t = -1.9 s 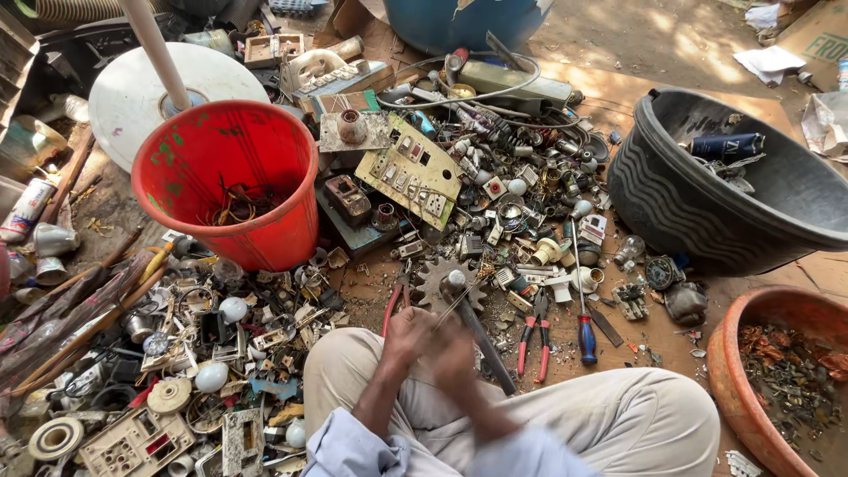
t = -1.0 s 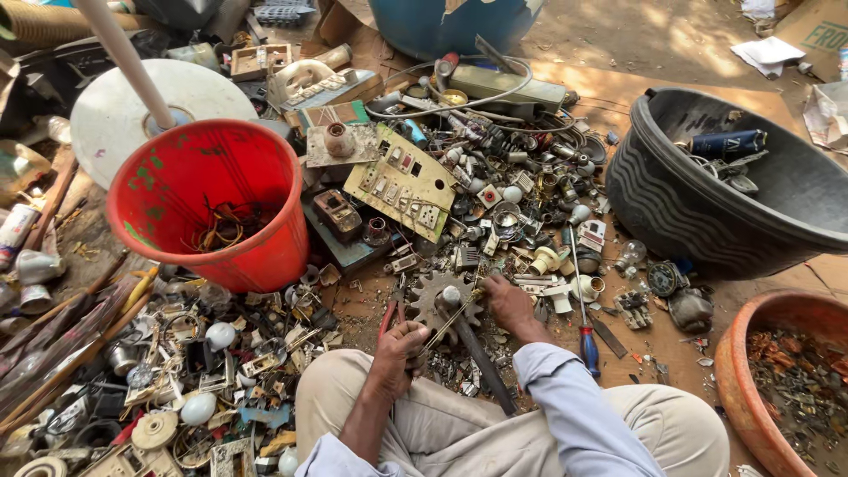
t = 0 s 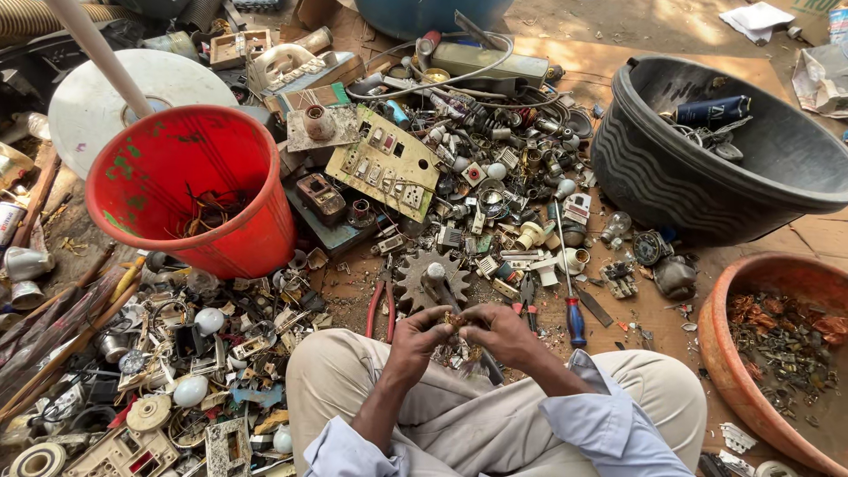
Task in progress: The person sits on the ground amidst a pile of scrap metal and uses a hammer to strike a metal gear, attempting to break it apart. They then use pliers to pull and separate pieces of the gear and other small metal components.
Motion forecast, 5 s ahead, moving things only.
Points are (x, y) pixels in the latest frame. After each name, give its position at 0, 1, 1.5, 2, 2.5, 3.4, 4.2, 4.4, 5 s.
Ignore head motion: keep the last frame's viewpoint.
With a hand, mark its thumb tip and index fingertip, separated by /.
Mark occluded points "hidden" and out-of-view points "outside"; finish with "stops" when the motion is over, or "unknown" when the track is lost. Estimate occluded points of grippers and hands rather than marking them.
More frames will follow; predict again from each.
small tangle of gold-coloured wire: (454, 319) (457, 324) (432, 324) (449, 321) (447, 315) (430, 329) (416, 310) (425, 315) (453, 329)
left hand: (447, 326)/(451, 310) (455, 339)/(455, 315) (428, 325)/(430, 308) (446, 327)/(450, 315) (442, 320)/(449, 324) (423, 325)/(428, 333) (395, 308)/(414, 309) (393, 310)/(411, 310) (443, 324)/(446, 331)
right hand: (462, 332)/(459, 317) (481, 296)/(476, 306) (467, 323)/(463, 300) (461, 314)/(458, 320) (467, 305)/(474, 317) (435, 326)/(433, 317) (594, 259)/(580, 268) (414, 323)/(398, 294) (460, 331)/(459, 327)

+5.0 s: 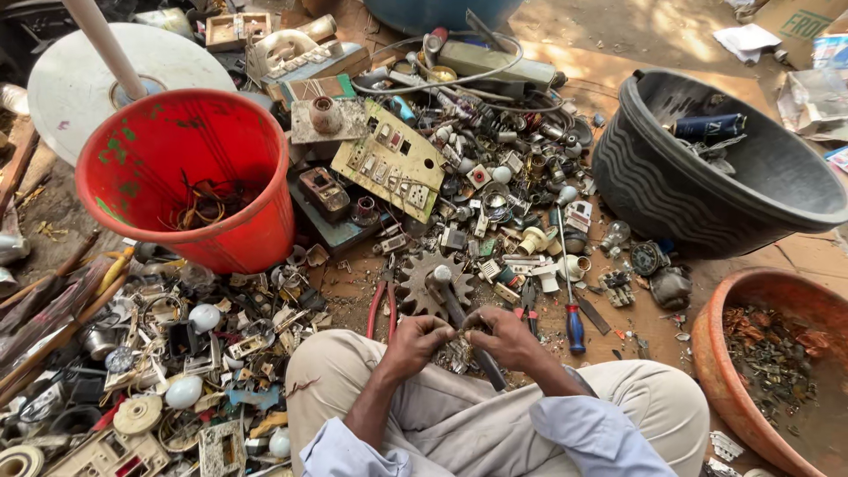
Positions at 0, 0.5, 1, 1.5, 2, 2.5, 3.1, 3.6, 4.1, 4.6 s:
small tangle of gold-coloured wire: (460, 334) (444, 341) (472, 354) (464, 343) (472, 344) (487, 329) (472, 329) (460, 336) (462, 342) (469, 340)
left hand: (450, 330)/(453, 336) (445, 314)/(436, 337) (430, 309)/(432, 326) (459, 337)/(464, 334) (436, 321)/(435, 318) (467, 349)/(473, 337) (450, 323)/(461, 335) (460, 344)/(462, 329) (451, 327)/(452, 313) (464, 345)/(458, 339)
right hand: (467, 337)/(465, 332) (445, 346)/(452, 358) (482, 348)/(467, 342) (467, 349)/(459, 346) (475, 342)/(468, 335) (519, 306)/(511, 303) (505, 316)/(506, 311) (470, 342)/(472, 332) (470, 349)/(475, 329) (475, 338)/(479, 329)

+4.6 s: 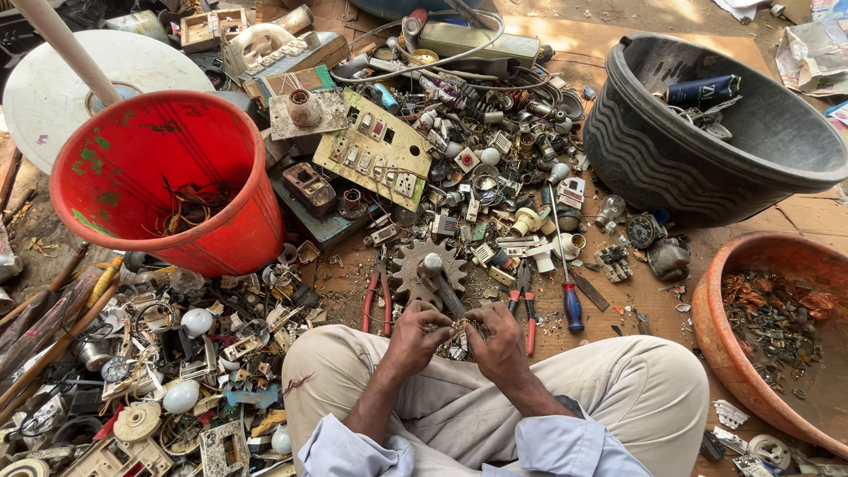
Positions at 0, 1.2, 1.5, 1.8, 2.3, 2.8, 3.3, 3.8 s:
left hand: (456, 331)/(450, 325) (451, 325)/(456, 327) (455, 337)/(455, 339) (447, 319)/(451, 327) (430, 302)/(438, 313) (402, 289)/(406, 302) (456, 316)/(460, 325) (438, 304)/(446, 319)
right hand: (465, 324)/(469, 315) (473, 328)/(464, 324) (460, 338)/(462, 334) (469, 338)/(468, 335) (490, 312)/(489, 313) (468, 325)/(465, 313) (475, 314)/(471, 320) (460, 333)/(455, 329)

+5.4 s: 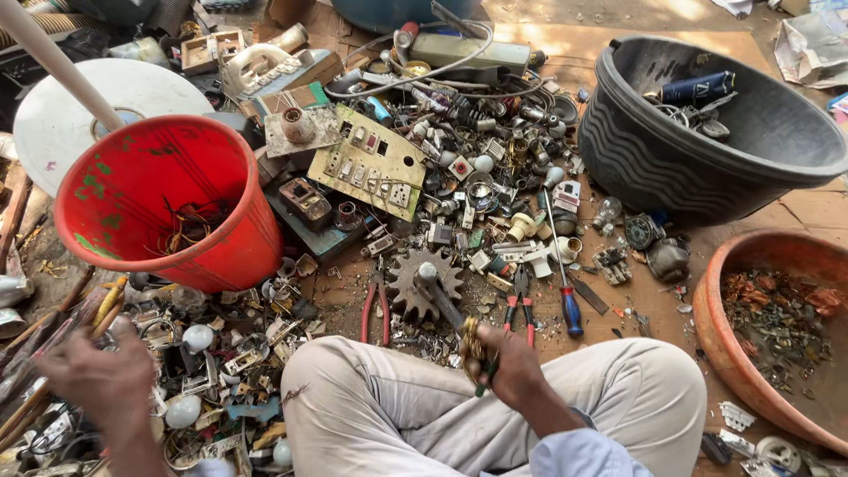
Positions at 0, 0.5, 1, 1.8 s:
left hand: (129, 327)/(102, 341) (463, 359)/(466, 330) (429, 314)/(474, 327) (373, 275)/(375, 275)
right hand: (483, 330)/(465, 332) (489, 332)/(475, 322) (466, 348)/(474, 319) (525, 249)/(522, 250)

